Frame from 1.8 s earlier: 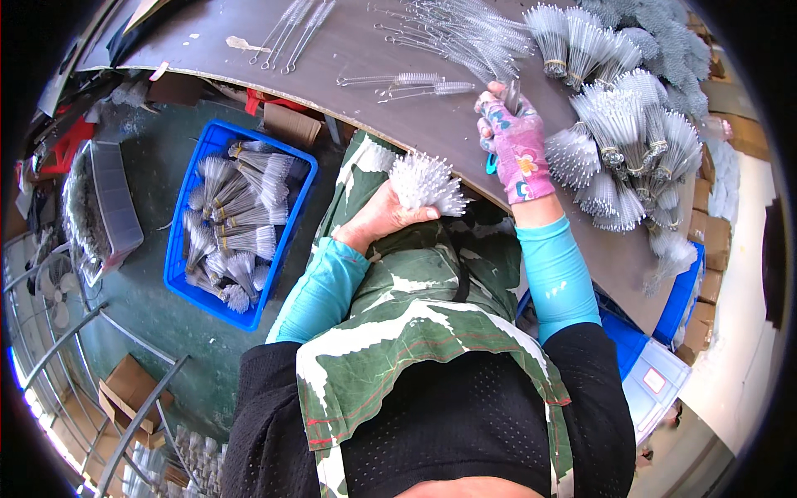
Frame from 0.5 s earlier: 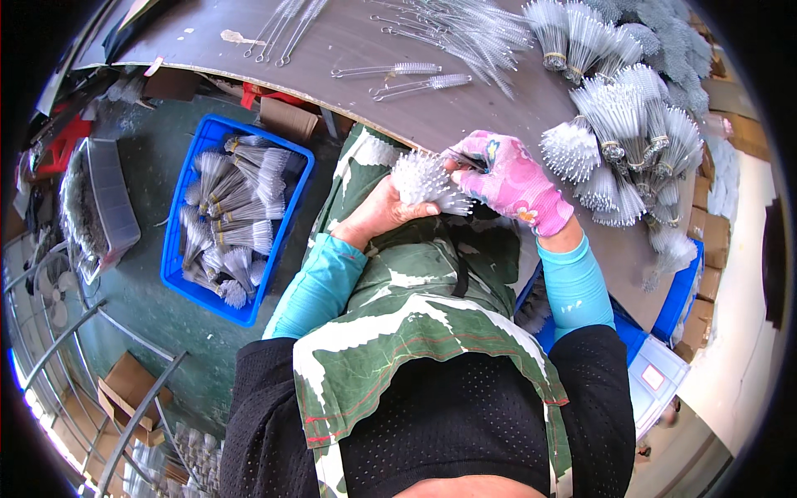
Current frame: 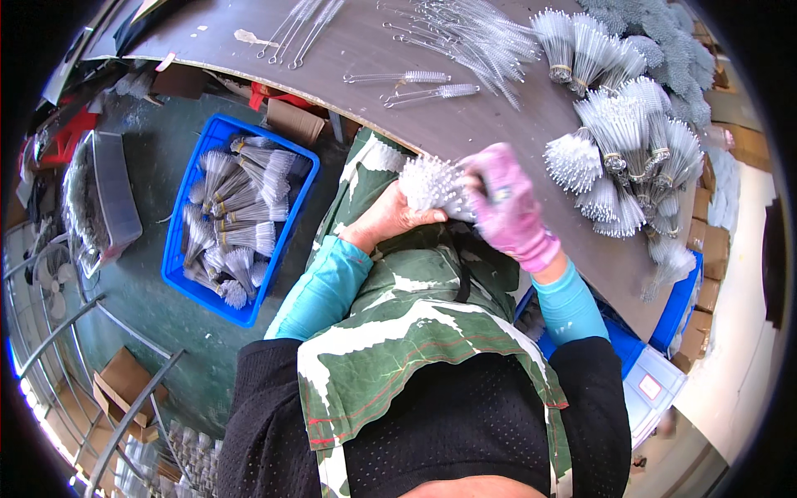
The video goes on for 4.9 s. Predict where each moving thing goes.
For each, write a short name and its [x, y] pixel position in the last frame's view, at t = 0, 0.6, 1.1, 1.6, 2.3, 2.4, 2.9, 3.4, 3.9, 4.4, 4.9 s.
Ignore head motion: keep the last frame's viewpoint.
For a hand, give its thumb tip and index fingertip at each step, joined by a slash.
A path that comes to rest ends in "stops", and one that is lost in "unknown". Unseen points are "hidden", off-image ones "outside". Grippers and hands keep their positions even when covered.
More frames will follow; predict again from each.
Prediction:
small blue-handled snips: [486, 187] [476, 163] [442, 178] [542, 155] [450, 202] [496, 194] [526, 152] [495, 123] [497, 74] [496, 25] [498, 161]
single wire straw brush: hidden [457, 136] [465, 143] [465, 143] [465, 143] [465, 143] [465, 143] [465, 143] [453, 122] [446, 103] [446, 103]
single wire straw brush: hidden hidden hidden [488, 127] [494, 122] [494, 122] [494, 122] [471, 114] hidden hidden hidden
single wire straw brush: hidden hidden hidden hidden hidden [467, 188] [486, 120] hidden hidden hidden hidden
left hand: [442, 219]/[444, 179] [443, 218]/[445, 185] [447, 220]/[451, 185] [450, 218]/[450, 188] [449, 221]/[449, 192] [448, 220]/[448, 191] [445, 222]/[442, 186] [446, 220]/[445, 186] [447, 220]/[446, 189] [449, 224]/[450, 192] [448, 221]/[450, 195]
right hand: [479, 174]/[476, 163] [458, 165]/[457, 149] [439, 189]/[436, 166] [517, 143]/[519, 134] [459, 204]/[452, 182] [492, 182]/[490, 169] [514, 141]/[518, 132] [493, 130]/[493, 112] [469, 138]/[472, 120] [492, 30]/[492, 11] [481, 168]/[474, 155]

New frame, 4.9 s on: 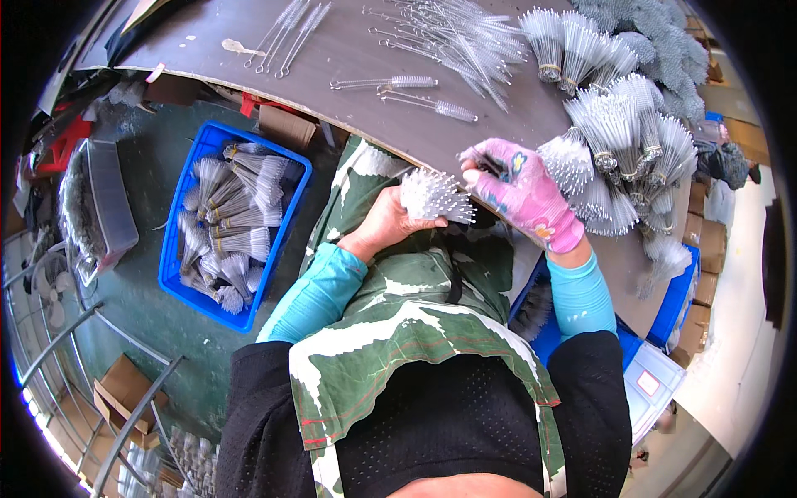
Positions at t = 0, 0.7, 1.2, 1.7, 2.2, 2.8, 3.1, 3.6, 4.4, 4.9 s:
small blue-handled snips: [491, 166] [445, 188] [565, 171] [460, 207] [443, 214] [542, 158] [494, 177] [466, 196] [557, 186] [490, 203]
single wire straw brush: hidden hidden [491, 169] [481, 153] stops
single wire straw brush: hidden hidden hidden hidden hidden hidden hidden hidden [486, 186] [495, 163]
right hand: [473, 172]/[467, 160] [453, 197]/[449, 177] [537, 163]/[539, 155] [450, 202]/[448, 185] [445, 218]/[436, 196] [526, 144]/[532, 133] [472, 179]/[471, 169] [453, 205]/[453, 183] [521, 174]/[532, 169] [472, 201]/[472, 185]

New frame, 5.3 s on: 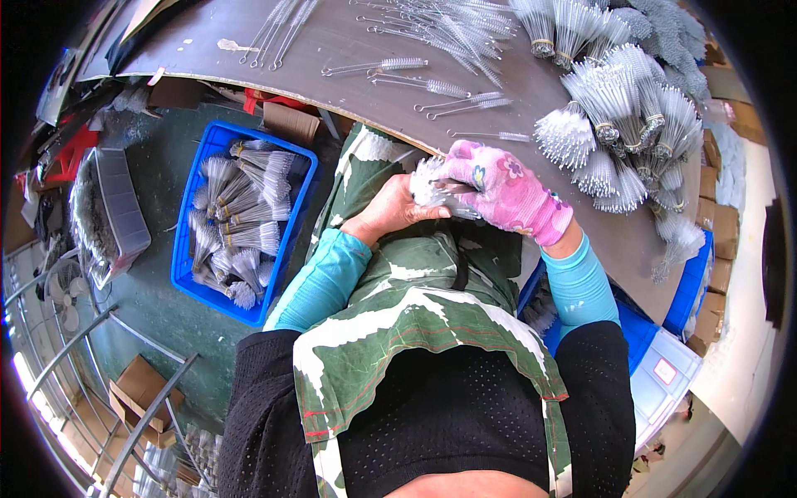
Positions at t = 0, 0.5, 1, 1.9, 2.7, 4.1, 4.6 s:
banded bundle of white straw brushes: [431, 184] [437, 188] [463, 186] [438, 92] [435, 77] stops
small blue-handled snips: [456, 186] [558, 157] [531, 128] [511, 71] [559, 135] [535, 197] [515, 217]
small bunch of wire straw brushes: hidden hidden hidden hidden [484, 92] [497, 229] [485, 230]
left hand: [449, 215]/[455, 190] [448, 221]/[448, 191] [453, 219]/[456, 159] [412, 124]/[420, 70] [368, 66]/[369, 60] [487, 232]/[491, 228] [484, 235]/[492, 223]
right hand: [457, 197]/[442, 171] [532, 146]/[533, 139] [515, 122]/[518, 108] [501, 78]/[504, 64] [551, 105]/[547, 97] [500, 202]/[507, 177] [491, 212]/[489, 200]

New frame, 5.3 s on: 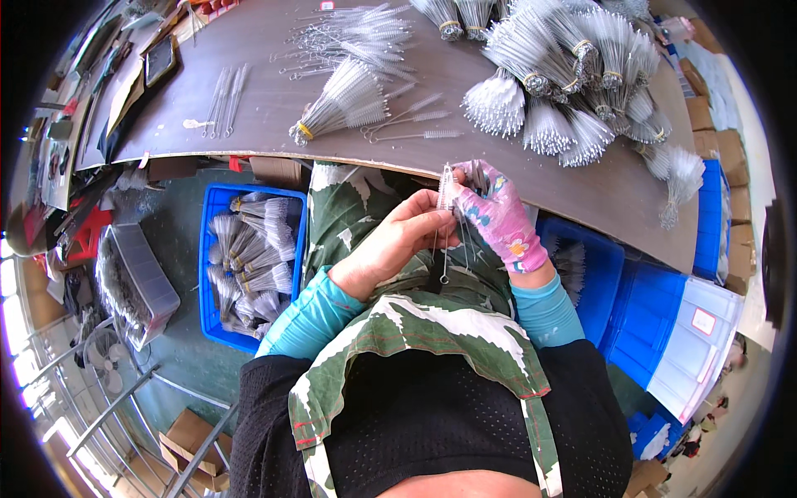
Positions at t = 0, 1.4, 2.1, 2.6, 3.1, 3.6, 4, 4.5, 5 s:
small blue-handled snips: [479, 181] [471, 187] [484, 184] [484, 188] [473, 190] [483, 185] [471, 195] [470, 198] [451, 192]
small bunch of wire straw brushes: [447, 205] [435, 190] [428, 202] [435, 206] [434, 209] [438, 212] [434, 224] [432, 218] [405, 215]
left hand: [442, 212]/[451, 208] [431, 201]/[442, 203] [429, 208]/[436, 213] [433, 216]/[446, 216] [431, 215]/[442, 223] [432, 216]/[449, 223] [430, 214]/[453, 229] [422, 211]/[441, 229] [394, 230]/[402, 205]
right hand: [452, 187]/[454, 181] [442, 188]/[443, 182] [461, 184]/[449, 172] [458, 185]/[447, 179] [452, 201]/[447, 186] [459, 188]/[456, 177] [450, 198]/[440, 192] [453, 203]/[437, 194] [425, 203]/[421, 189]

